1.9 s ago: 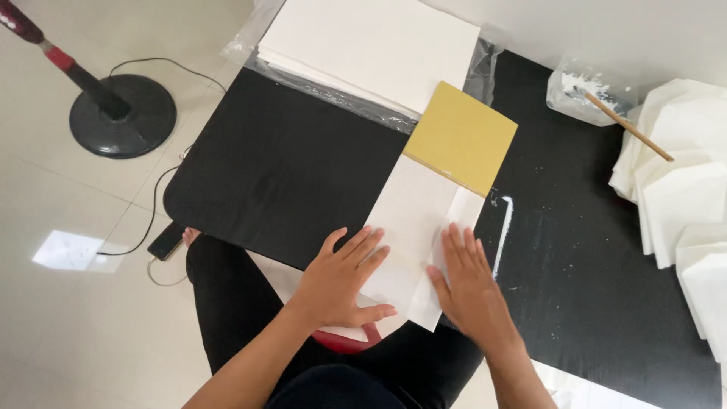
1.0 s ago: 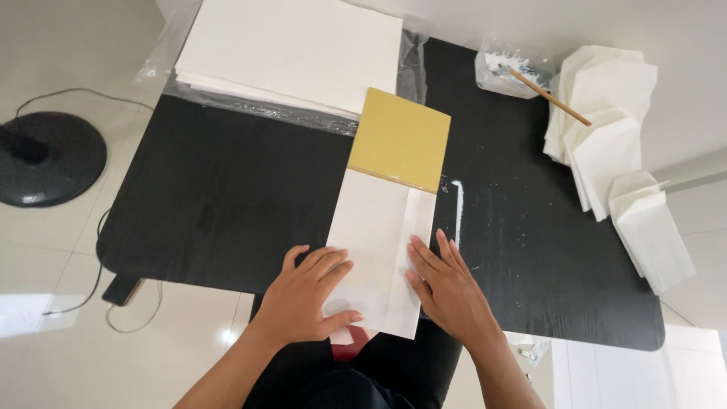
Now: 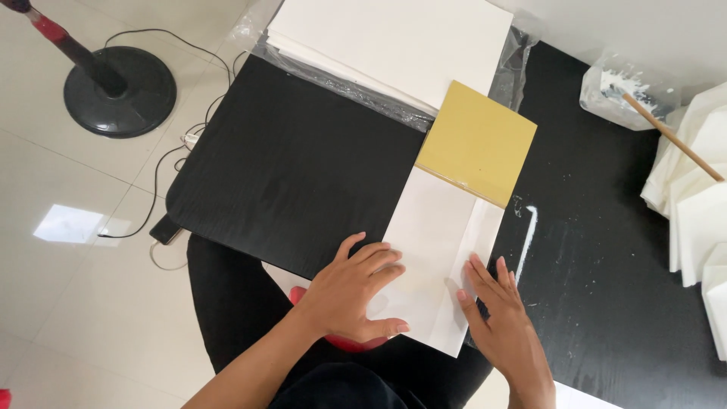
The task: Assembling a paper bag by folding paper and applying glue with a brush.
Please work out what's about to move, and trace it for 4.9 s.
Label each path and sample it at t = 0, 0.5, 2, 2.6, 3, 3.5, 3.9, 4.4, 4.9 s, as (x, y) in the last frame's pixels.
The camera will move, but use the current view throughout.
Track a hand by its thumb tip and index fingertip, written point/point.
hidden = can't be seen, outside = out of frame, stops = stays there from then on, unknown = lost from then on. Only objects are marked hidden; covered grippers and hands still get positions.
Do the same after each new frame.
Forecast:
white paper bag: (432, 259) (433, 260) (434, 263) (441, 269) (440, 274) (442, 263) (441, 264) (444, 269) (437, 262)
yellow template board: (477, 143) (478, 143) (482, 143) (494, 157) (495, 163) (492, 157) (491, 153) (489, 159) (486, 159)
left hand: (407, 326)/(403, 271) (408, 330)/(402, 270) (407, 336)/(404, 272) (416, 339)/(417, 281) (412, 325)/(417, 301) (417, 332)/(425, 306) (391, 288)/(420, 265) (419, 277)/(429, 263) (438, 270)/(430, 261)
right hand: (461, 295)/(467, 262) (461, 295)/(466, 262) (448, 313)/(461, 277) (431, 349)/(461, 315) (438, 337)/(460, 312) (455, 329)/(461, 292) (463, 336)/(462, 293) (454, 320)/(474, 284) (462, 294)/(458, 277)

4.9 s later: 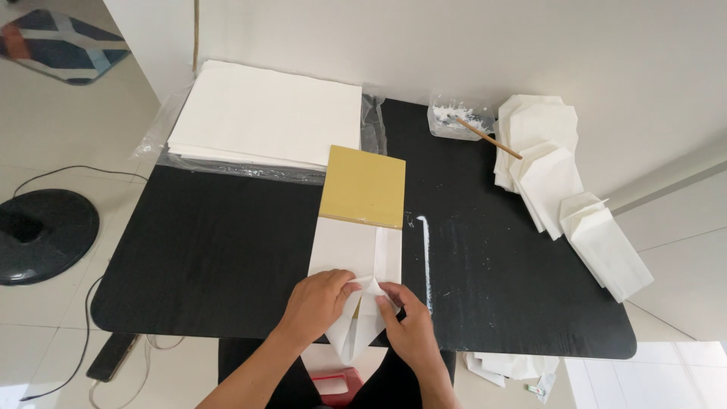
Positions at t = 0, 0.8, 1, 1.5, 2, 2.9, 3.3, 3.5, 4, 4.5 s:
left hand: (359, 286)/(352, 282) (366, 289)/(374, 279) (358, 284)/(360, 284) (361, 281)/(362, 277) (362, 278)/(371, 278) (351, 287)/(341, 284) (343, 297)/(353, 273) (346, 299)/(355, 270) (343, 320)/(352, 266) (347, 313)/(354, 267)
right hand: (380, 297)/(377, 286) (381, 308)/(380, 292) (378, 303)/(376, 300) (375, 294)/(373, 292) (379, 298)/(378, 291) (370, 284)/(370, 272) (367, 287)/(368, 268) (365, 298)/(367, 274) (371, 307)/(375, 280) (376, 319)/(384, 295)

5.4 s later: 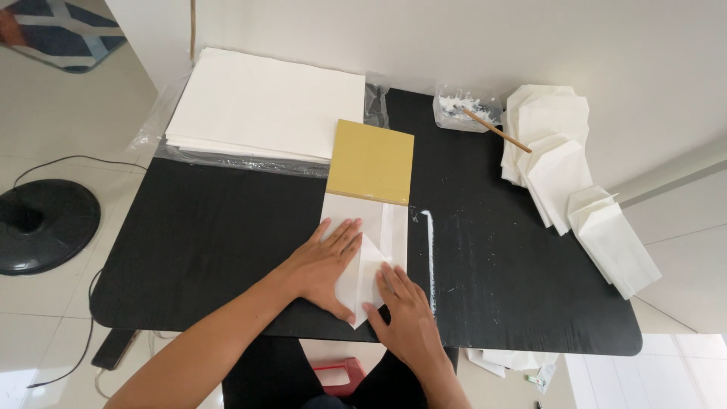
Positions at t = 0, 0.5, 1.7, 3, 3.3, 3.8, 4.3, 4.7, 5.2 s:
white paper bag: (362, 254) (362, 256) (362, 255) (360, 265) (360, 280) (357, 299) (355, 294) (355, 286) (358, 244)
yellow template board: (370, 162) (368, 161) (368, 161) (366, 172) (359, 182) (346, 197) (345, 197) (345, 195) (351, 154)
left hand: (353, 325)/(363, 235) (351, 314)/(357, 244) (348, 325)/(361, 247) (337, 304)/(358, 289) (345, 353)/(363, 307) (353, 364)/(344, 366) (358, 342)/(360, 331) (362, 319)/(362, 306) (363, 267)/(361, 258)
right hand: (366, 306)/(378, 273) (357, 324)/(379, 270) (354, 337)/(357, 238) (385, 303)/(363, 290) (374, 353)/(362, 305) (385, 360)/(375, 353) (378, 340)/(373, 330) (370, 319)/(375, 308) (489, 177)/(509, 177)

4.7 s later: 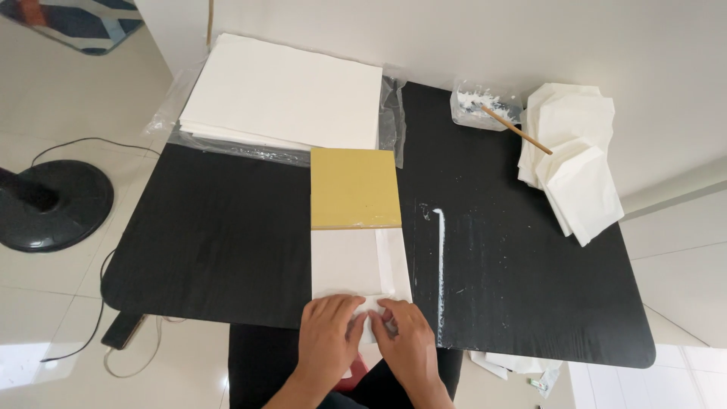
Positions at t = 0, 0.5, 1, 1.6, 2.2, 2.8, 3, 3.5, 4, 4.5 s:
white paper bag: (360, 282) (364, 239) stops
yellow template board: (354, 189) (362, 148) (360, 141) (351, 146) (352, 146) (360, 140) (357, 142) stops
wooden glue brush: (515, 128) (515, 128) (530, 110) (540, 100) (555, 105) (584, 115) (566, 157) (447, 217) stops
left hand: (365, 315)/(365, 302) (368, 263)/(367, 253) (361, 260)/(355, 243) (357, 268)/(352, 248) (357, 266)/(353, 247) (353, 245)/(356, 243) (353, 239)/(348, 237) (345, 238)/(349, 238) stops
right hand: (374, 315)/(379, 304) (503, 177)/(524, 178) (535, 109)/(528, 112) (544, 98)/(538, 102) (568, 100)/(560, 104) (637, 107)/(607, 115) (574, 153)/(574, 139) (439, 214)/(435, 215) (436, 208)/(430, 209) (435, 214)/(430, 214)

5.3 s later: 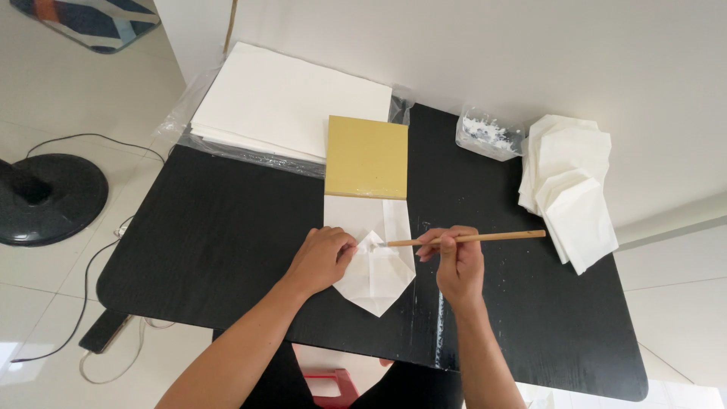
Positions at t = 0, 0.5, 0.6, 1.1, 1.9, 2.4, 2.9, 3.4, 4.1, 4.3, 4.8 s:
wooden glue brush: (459, 239) (464, 242) (460, 239) (497, 243) (474, 270) (469, 271) (464, 271) (479, 274) (407, 325) (403, 324) (436, 299)
left hand: (350, 251)/(353, 252) (351, 251)/(354, 252) (351, 251)/(354, 252) (350, 251)/(353, 252) (351, 254)/(353, 252) (354, 251)/(353, 254) (354, 251)/(353, 253) (353, 253)/(353, 256) (350, 276)/(365, 249) (348, 281)/(372, 253) (348, 281)/(367, 251)
right hand: (450, 237)/(443, 237) (455, 241)/(449, 240) (449, 238)/(443, 237) (476, 240)/(476, 237) (461, 257)/(463, 265) (455, 259)/(457, 263) (446, 257)/(449, 258) (463, 257)/(463, 261) (383, 292)/(390, 303) (374, 292)/(380, 302) (419, 282)/(423, 287)

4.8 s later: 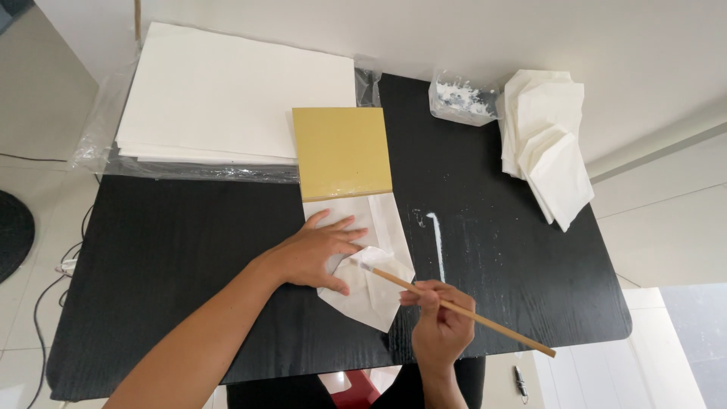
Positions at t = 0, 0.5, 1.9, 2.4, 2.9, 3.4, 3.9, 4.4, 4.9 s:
wooden glue brush: (452, 308) (419, 343) (468, 308) (458, 314) (441, 333) (447, 302) (466, 281) (478, 276) (471, 272)
right hand: (431, 293)/(436, 295) (396, 319)/(400, 324) (453, 288)/(456, 292) (440, 299)/(444, 298) (417, 306)/(420, 313) (412, 282)/(416, 283) (433, 264)/(437, 273) (453, 257)/(451, 266) (447, 252)/(447, 259)

